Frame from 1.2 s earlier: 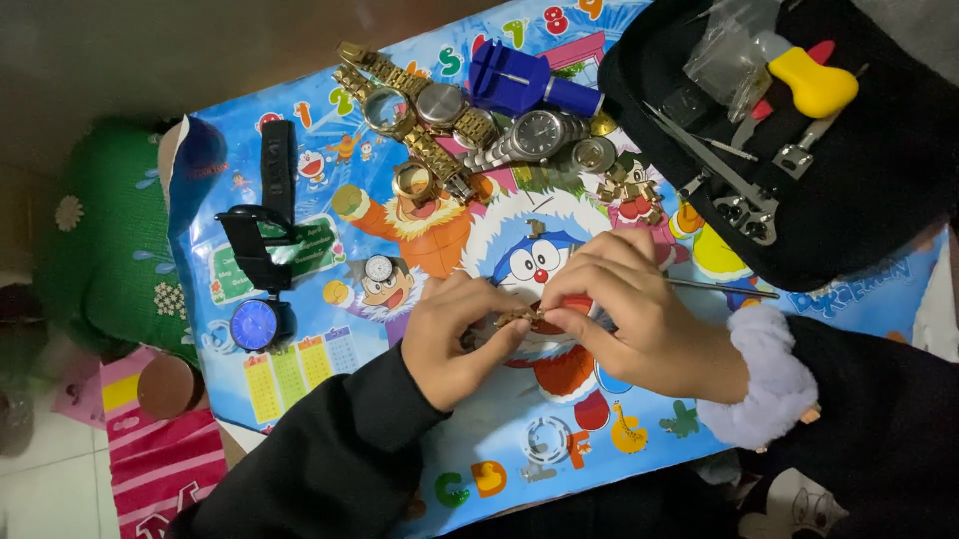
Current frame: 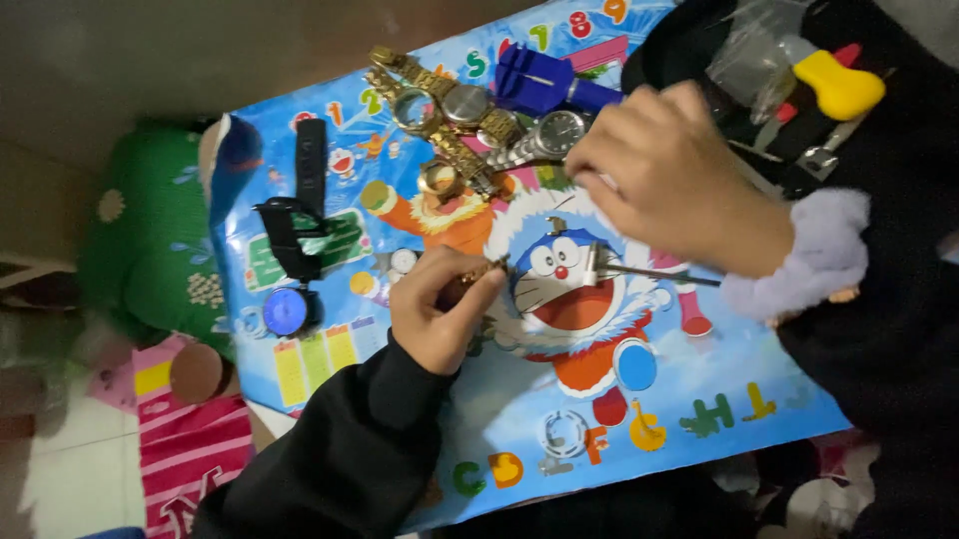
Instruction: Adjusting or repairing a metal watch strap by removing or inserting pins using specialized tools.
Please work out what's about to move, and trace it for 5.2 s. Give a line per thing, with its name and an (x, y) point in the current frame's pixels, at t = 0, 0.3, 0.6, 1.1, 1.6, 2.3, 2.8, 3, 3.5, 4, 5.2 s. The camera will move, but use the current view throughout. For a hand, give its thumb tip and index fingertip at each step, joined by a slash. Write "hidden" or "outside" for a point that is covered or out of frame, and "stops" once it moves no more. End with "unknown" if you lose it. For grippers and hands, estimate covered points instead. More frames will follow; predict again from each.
small gold metal watch with link strap: (470, 279) (457, 258) (441, 257) (441, 259) (465, 263) (486, 287) (489, 285) (490, 285) (490, 287) (492, 285) (499, 295)
left hand: (497, 279)/(493, 279) (475, 262)/(472, 258) (460, 257)/(457, 251) (462, 254)/(456, 253) (485, 252)/(486, 251) (521, 279)/(515, 281) (517, 287)/(511, 282) (519, 288)/(512, 283) (519, 288)/(514, 284) (520, 289)/(513, 283) (525, 299)/(521, 296)
right hand: (586, 169)/(578, 166) (567, 173)/(553, 172) (511, 275)/(516, 269) (511, 269)/(518, 272) (516, 236)/(524, 244) (570, 242)/(564, 261) (663, 311)/(666, 316) (648, 324)/(666, 315) (631, 310)/(644, 262) (610, 319)/(605, 302) (522, 268)/(521, 282)

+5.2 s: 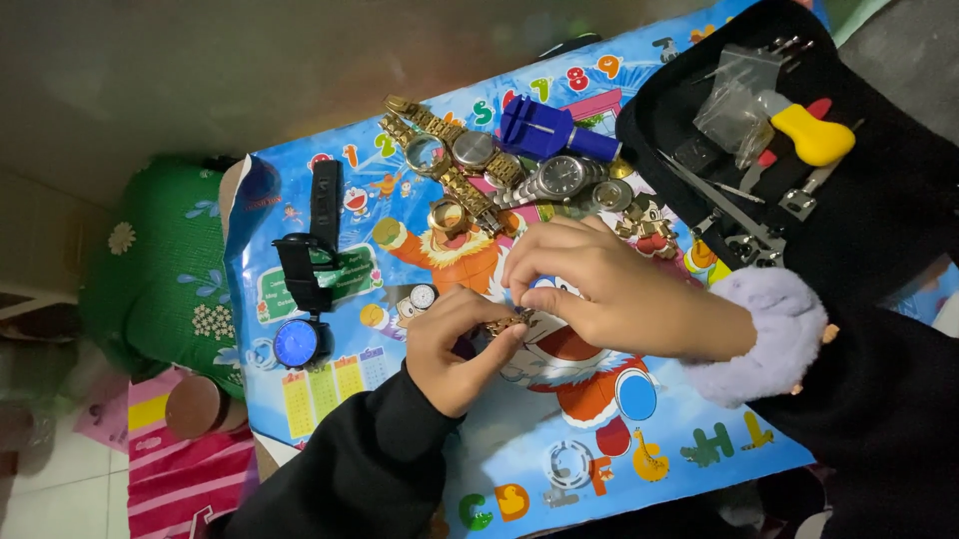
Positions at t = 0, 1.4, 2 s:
small gold metal watch with link strap: (501, 323) (502, 319) (576, 367)
left hand: (525, 327)/(522, 324) (506, 327)/(515, 315) (566, 385)/(572, 367)
right hand: (524, 297)/(523, 311) (528, 318)/(522, 307) (637, 315)/(628, 282)

